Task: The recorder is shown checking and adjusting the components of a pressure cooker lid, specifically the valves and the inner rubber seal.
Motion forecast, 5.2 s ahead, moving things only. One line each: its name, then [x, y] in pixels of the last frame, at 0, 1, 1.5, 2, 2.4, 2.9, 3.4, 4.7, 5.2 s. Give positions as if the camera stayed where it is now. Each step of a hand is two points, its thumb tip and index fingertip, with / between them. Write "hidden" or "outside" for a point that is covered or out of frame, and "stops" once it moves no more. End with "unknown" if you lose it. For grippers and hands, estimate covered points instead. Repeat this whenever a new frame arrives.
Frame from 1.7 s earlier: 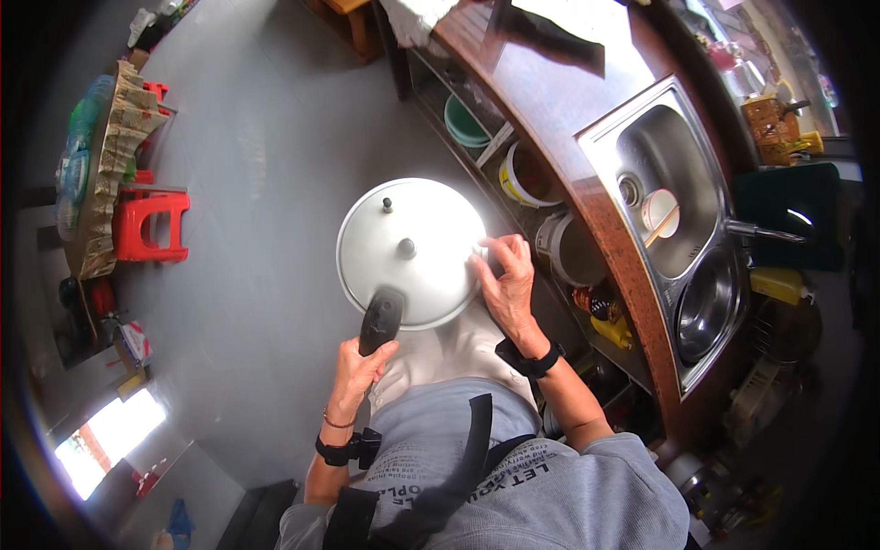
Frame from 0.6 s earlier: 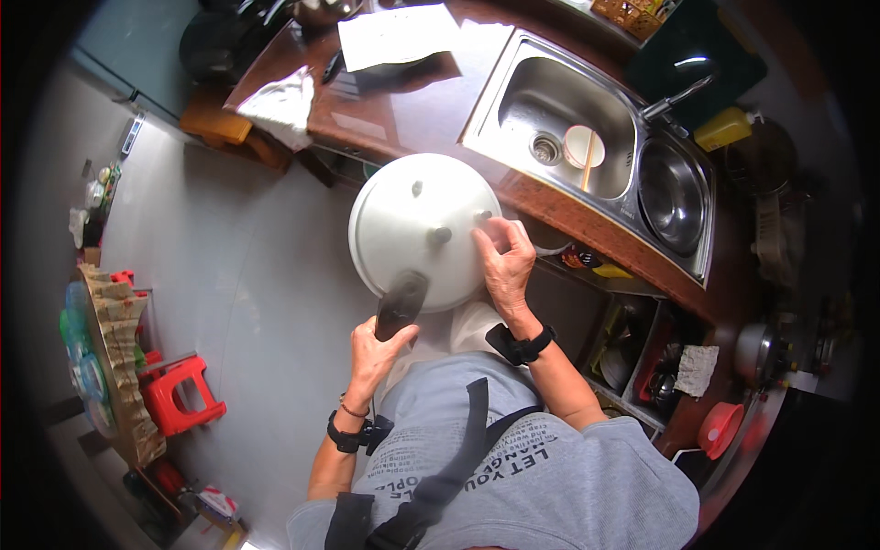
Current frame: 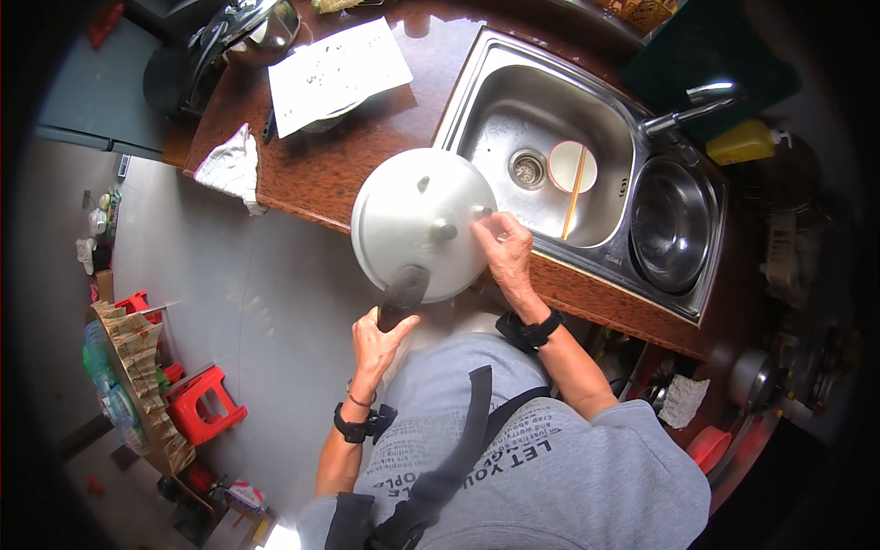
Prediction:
silver pressure cooker lid with black handle: [425, 225] [408, 215] [402, 211] [400, 210] [412, 206] [411, 209] [412, 215] [414, 209] [408, 204]
left hand: [415, 317]/[397, 321] [373, 298]/[348, 291] [372, 297]/[353, 291] [371, 297]/[351, 289] [377, 289]/[362, 290] [378, 287]/[367, 295] [381, 289]/[370, 298] [381, 282]/[370, 292] [379, 282]/[368, 291]
right hand: [476, 225]/[483, 226] [467, 223]/[468, 214] [464, 230]/[467, 206] [466, 226]/[457, 210] [504, 194]/[510, 202] [538, 182]/[530, 193] [473, 216]/[490, 189] [467, 216]/[487, 187] [723, 57]/[709, 43]

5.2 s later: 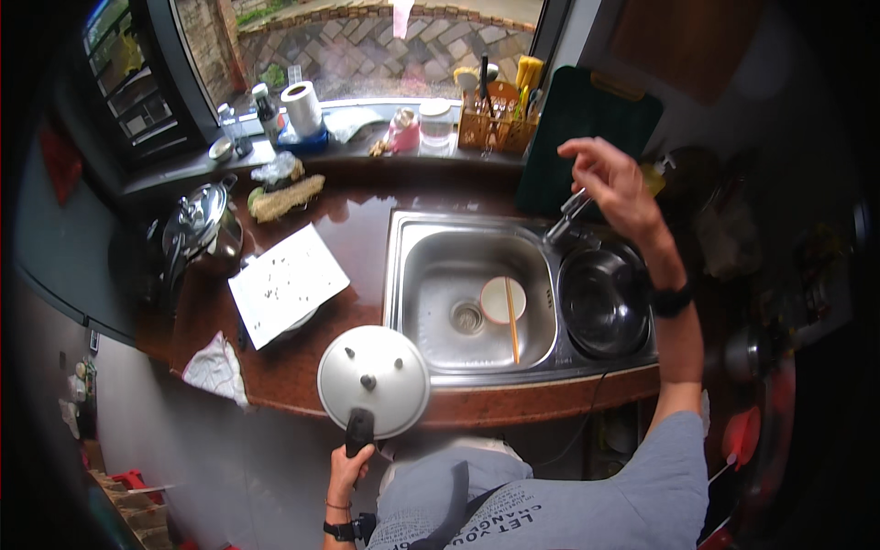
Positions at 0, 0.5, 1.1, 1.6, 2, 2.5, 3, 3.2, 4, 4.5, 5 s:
silver pressure cooker lid with black handle: [374, 381] [374, 387] [378, 391] [378, 375] [379, 379] [378, 377] [380, 376] [378, 375] [382, 371] [390, 371] [398, 377]
kitchen knife with black handle: [485, 94] [488, 92] [503, 85] [448, 299] [442, 370] [442, 369] [436, 369] [433, 372] [480, 356] [475, 303] [463, 314]
right hand: [572, 168]/[559, 162] [479, 65]/[475, 64] [518, 61]/[520, 61] [519, 319]/[505, 301] [485, 385]/[479, 371] [487, 386]/[474, 372] [466, 399]/[467, 385] [472, 401]/[471, 388] [494, 397]/[489, 396] [471, 349]/[457, 362] [455, 361]/[452, 365]

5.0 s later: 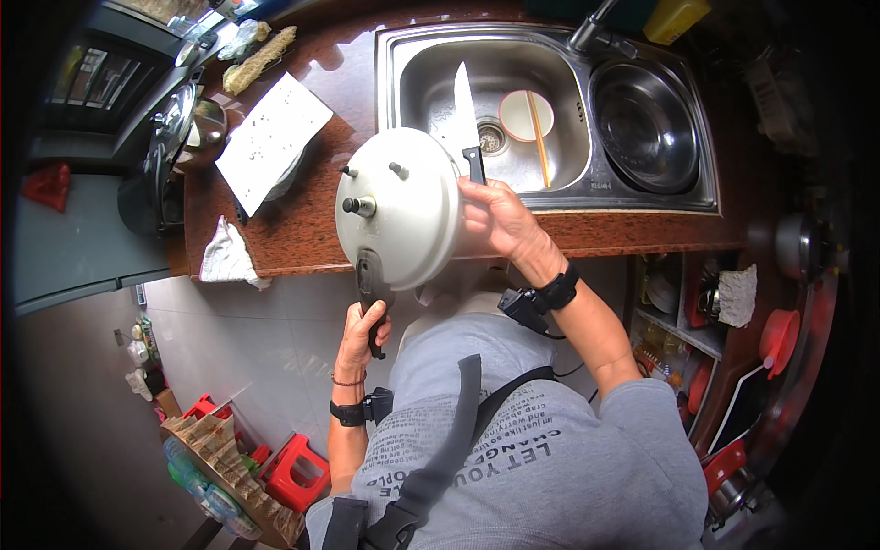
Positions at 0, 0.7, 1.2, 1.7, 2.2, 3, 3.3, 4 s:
silver pressure cooker lid with black handle: [397, 209] [399, 210] [390, 223] [393, 222] [395, 216] [382, 218] stops
kitchen knife with black handle: [467, 124] [467, 107] [438, 104] [448, 115] [449, 129] [470, 167] [488, 190] [471, 183]
left hand: [381, 301]/[382, 319] [377, 305]/[389, 321] [370, 320]/[396, 335] [375, 320]/[382, 332] [379, 311]/[378, 328] [388, 299]/[384, 316] [389, 298]/[385, 312] [389, 296]/[385, 308]
right hand: [461, 181]/[459, 187] [486, 153]/[456, 189] [452, 184]/[433, 219] [447, 192]/[444, 206] [464, 218]/[460, 199] [517, 195]/[516, 189] [536, 198]/[541, 189] [520, 178]/[528, 168]

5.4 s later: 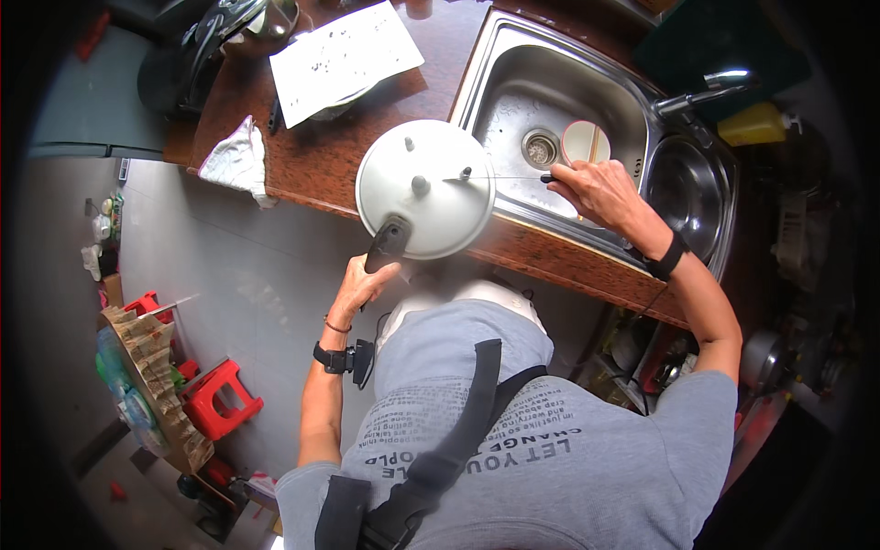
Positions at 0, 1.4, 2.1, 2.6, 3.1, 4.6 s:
kitchen knife with black handle: [509, 177] [511, 203] [530, 208] [539, 191] [524, 213] [524, 200]
right hand: [554, 185]/[567, 179] [553, 215]/[560, 234] [571, 235]/[573, 232] [567, 229]/[571, 227] [554, 254]/[562, 239] [565, 234]/[566, 215]

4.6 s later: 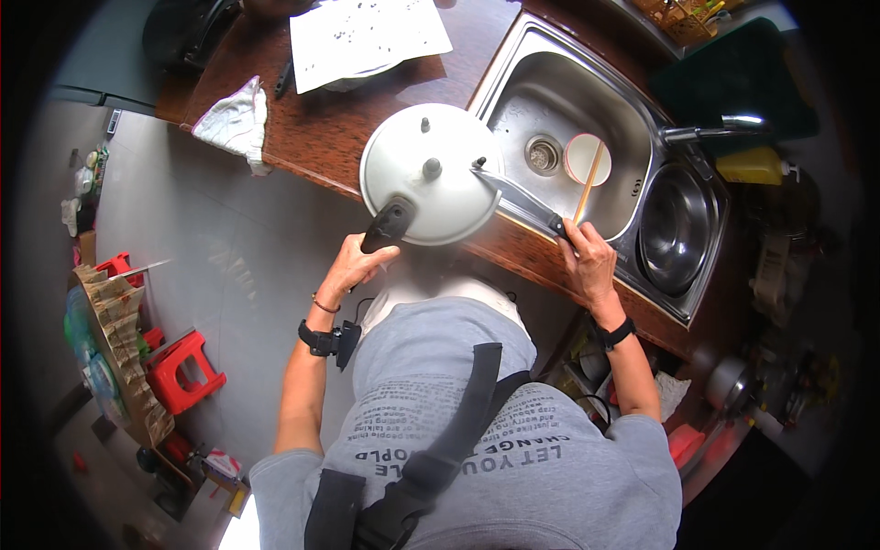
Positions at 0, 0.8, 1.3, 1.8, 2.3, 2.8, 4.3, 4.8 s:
kitchen knife with black handle: [527, 202] [495, 211] [482, 192] [464, 182] [458, 176] [462, 175] [624, 142] outside
right hand: [562, 240]/[566, 222] [532, 262]/[539, 249] [522, 243]/[530, 226] [513, 235]/[522, 223] [511, 229]/[519, 220] [513, 227]/[523, 218] [605, 201]/[618, 185] [750, 23]/[749, 21]

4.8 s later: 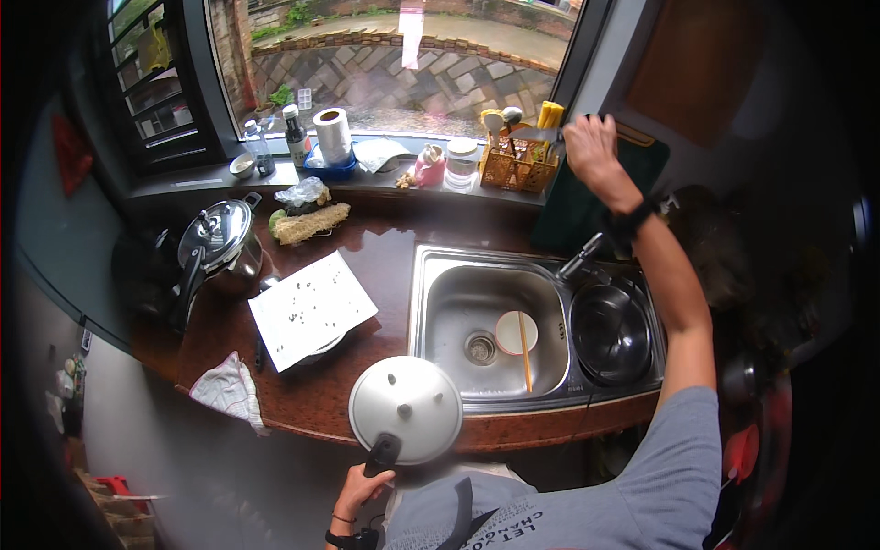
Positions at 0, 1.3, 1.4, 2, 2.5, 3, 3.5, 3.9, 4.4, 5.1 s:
silver pressure cooker lid with black handle: [406, 410] [377, 436] [349, 459] outside outside outside outside [125, 499] [95, 425] [115, 385]
kitchen knife with black handle: [542, 135] [460, 194] [460, 194] hidden hidden hidden hidden hidden hidden hidden
left hand: [393, 472]/[384, 479] [399, 508]/[385, 509] [387, 531]/[370, 528] outside outside outside unknown
right hand: [570, 141]/[569, 139] [479, 314]/[470, 311] [468, 349]/[460, 351] outside outside unknown

